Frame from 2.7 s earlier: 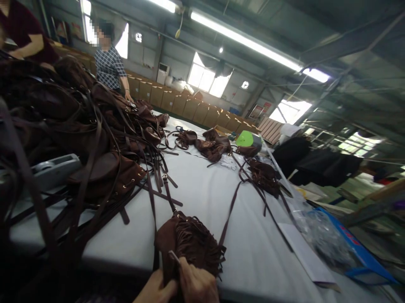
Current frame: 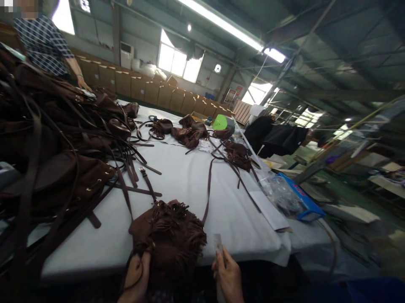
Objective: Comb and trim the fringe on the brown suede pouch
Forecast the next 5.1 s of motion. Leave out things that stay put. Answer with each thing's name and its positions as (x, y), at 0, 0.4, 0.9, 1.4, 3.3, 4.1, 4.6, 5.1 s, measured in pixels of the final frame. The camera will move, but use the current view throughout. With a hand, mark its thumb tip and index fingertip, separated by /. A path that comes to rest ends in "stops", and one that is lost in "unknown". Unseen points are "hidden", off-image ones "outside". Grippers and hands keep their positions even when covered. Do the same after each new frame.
brown suede fringed pouch: (168, 239) (149, 227) (155, 233) (154, 231) (169, 240) (164, 243) (163, 247) (164, 244)
small pale comb: (218, 251) (200, 248) (194, 221) (210, 211) (212, 226) (225, 240) (188, 241) (212, 231)
left hand: (150, 246)/(154, 247) (140, 249)/(143, 243) (147, 251)/(151, 256) (184, 243)/(183, 259) (173, 209)/(170, 206) (186, 217)/(190, 230) (179, 212)/(184, 210) (180, 218)/(184, 213)
right hand: (220, 252)/(218, 247) (202, 255)/(203, 239) (205, 237)/(193, 219) (209, 224)/(210, 211) (222, 247)/(217, 229) (233, 253)/(225, 238) (205, 260)/(191, 239) (226, 256)/(215, 235)

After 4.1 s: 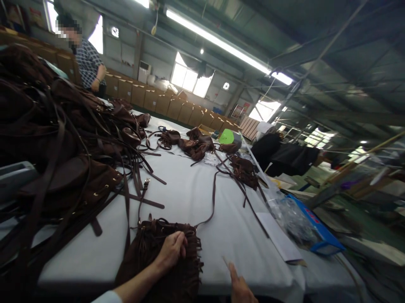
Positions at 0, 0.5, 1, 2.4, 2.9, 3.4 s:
small pale comb: (227, 263) (186, 259) (213, 251) (234, 276) (199, 248) (235, 264)
left hand: (187, 233)/(190, 247) (180, 227)/(185, 224) (180, 233)/(185, 227) (193, 245)/(199, 236) (172, 232)/(178, 225) (171, 229)/(177, 224)
right hand: (235, 281)/(226, 261) (203, 284)/(189, 258) (226, 283)/(216, 256) (241, 292)/(235, 264) (213, 269)/(199, 247) (254, 299)/(243, 267)

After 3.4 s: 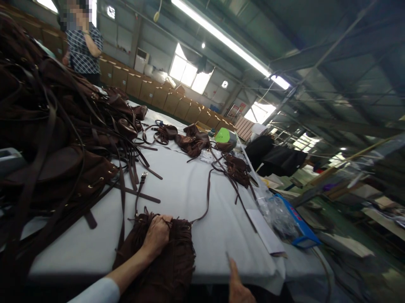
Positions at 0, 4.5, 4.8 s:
small pale comb: (228, 258) hidden (181, 286)

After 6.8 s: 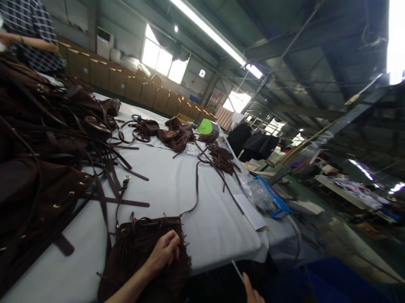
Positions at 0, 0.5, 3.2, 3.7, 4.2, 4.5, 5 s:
brown suede fringed pouch: (146, 257) (148, 263) (184, 256) (190, 257) (183, 250) (180, 259) (177, 260)
small pale comb: (238, 270) hidden (186, 270) (191, 291) outside (179, 274) outside
left hand: (182, 239)/(182, 246) (129, 226)/(128, 219) (183, 243)/(178, 247) (195, 250)/(186, 257) (188, 243)/(178, 247) (182, 257)/(175, 257) (175, 253)/(168, 258)

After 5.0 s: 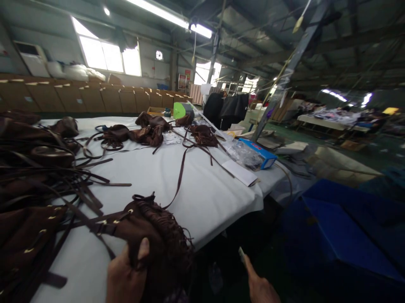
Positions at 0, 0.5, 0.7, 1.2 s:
brown suede fringed pouch: (155, 246) (156, 250) (154, 249) (145, 249)
small pale comb: (242, 256) (209, 250) (236, 252) (229, 264)
left hand: (148, 241)/(147, 248) (143, 243)/(144, 246) (151, 241)/(149, 248) (138, 240)/(137, 242)
right hand: (249, 271)/(240, 252) (232, 282)/(215, 254) (245, 279)/(236, 252) (236, 283)/(227, 259)

